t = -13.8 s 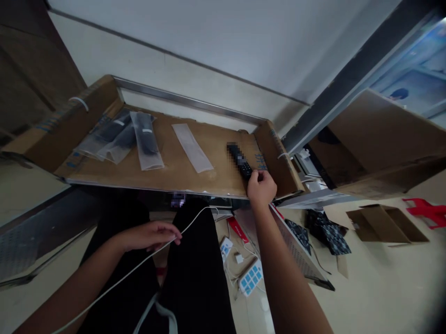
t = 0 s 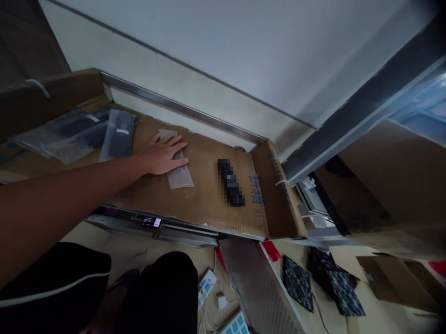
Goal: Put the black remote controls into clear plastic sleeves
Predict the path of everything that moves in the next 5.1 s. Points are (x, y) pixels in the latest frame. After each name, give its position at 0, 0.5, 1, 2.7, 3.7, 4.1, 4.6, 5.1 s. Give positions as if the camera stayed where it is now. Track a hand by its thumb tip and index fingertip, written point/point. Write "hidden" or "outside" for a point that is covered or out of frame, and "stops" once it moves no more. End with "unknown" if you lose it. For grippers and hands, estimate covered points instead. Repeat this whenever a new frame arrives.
black remote control: (231, 183) (231, 183) (231, 183) (237, 174) (222, 177) (212, 184) (213, 183) (215, 182)
clear plastic sleeve: (176, 161) (176, 161) (176, 161) (171, 151) (165, 147) stops
left hand: (188, 158)/(187, 143) (189, 156)/(187, 143) (188, 156)/(187, 143) (176, 142)/(176, 127) (188, 170)/(181, 169) (185, 164)/(181, 169) stops

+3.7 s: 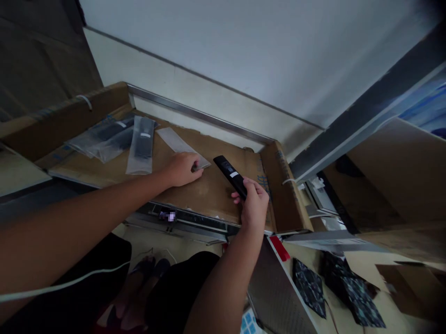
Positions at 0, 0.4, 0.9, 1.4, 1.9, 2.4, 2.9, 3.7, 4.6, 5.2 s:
black remote control: (232, 176) (224, 182) (224, 182) (226, 180) (227, 178) (226, 178) (224, 177) (225, 179) (221, 174) (209, 167)
left hand: (201, 170)/(195, 168) (199, 164)/(195, 168) (198, 164)/(196, 168) (201, 164)/(197, 168) (200, 168)/(199, 169) (199, 164)/(199, 166) (199, 164)/(203, 162) (199, 163)/(199, 165) (200, 163)/(204, 163) (197, 157)/(202, 157)
right hand: (244, 179)/(241, 178) (239, 184)/(233, 182) (239, 184)/(234, 181) (242, 183)/(237, 180) (241, 181)/(238, 179) (239, 181)/(235, 180) (233, 180)/(234, 177) (239, 180)/(237, 179) (235, 176)/(233, 176) (217, 169)/(217, 167)

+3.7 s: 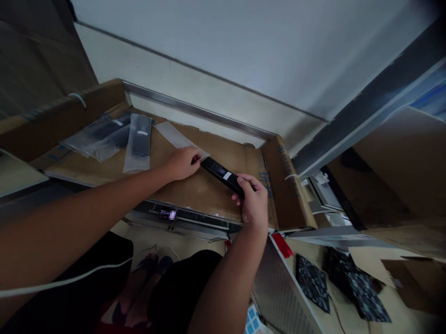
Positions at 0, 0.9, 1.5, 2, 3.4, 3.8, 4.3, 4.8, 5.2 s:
black remote control: (224, 176) (220, 171) (208, 164) (208, 164) (206, 166) (205, 162) (206, 151) (209, 158) (208, 155)
clear plastic sleeve: (180, 141) (186, 141) (176, 139) (176, 138) (202, 141) (203, 141) (205, 150) (212, 162) (211, 160)
left hand: (198, 161)/(198, 163) (198, 160)/(202, 160) (195, 154)/(200, 154) (196, 156)/(201, 156) (202, 165)/(201, 167) (200, 161)/(200, 164) (217, 170)/(215, 173) (212, 159)/(207, 169) (209, 156)/(204, 147)
right hand: (238, 177)/(237, 176) (234, 173)/(233, 173) (216, 166)/(216, 164) (219, 167)/(218, 164) (205, 184)/(208, 157) (203, 180)/(209, 161) (214, 170)/(217, 168) (221, 172)/(226, 167) (208, 176)/(219, 164)

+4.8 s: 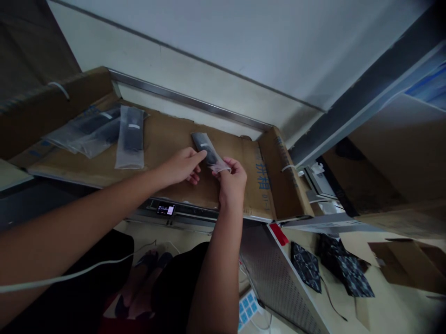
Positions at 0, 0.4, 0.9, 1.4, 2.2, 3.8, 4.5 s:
black remote control: (206, 150) (205, 147) (196, 136) (193, 137) (194, 139) (202, 138) (211, 132)
clear plastic sleeve: (209, 154) (208, 152) (201, 144) (198, 145) (201, 148) (207, 149) (218, 143)
left hand: (210, 152)/(204, 162) (206, 149)/(200, 139) (206, 150)/(203, 136) (202, 147)/(199, 134) (203, 147)/(198, 135) (204, 146)/(197, 132) (252, 228)/(243, 219)
right hand: (219, 164)/(223, 159) (206, 169)/(217, 156) (208, 167)/(212, 169) (208, 167)/(214, 162) (223, 175)/(216, 180) (200, 125)/(197, 131) (206, 119)/(201, 125)

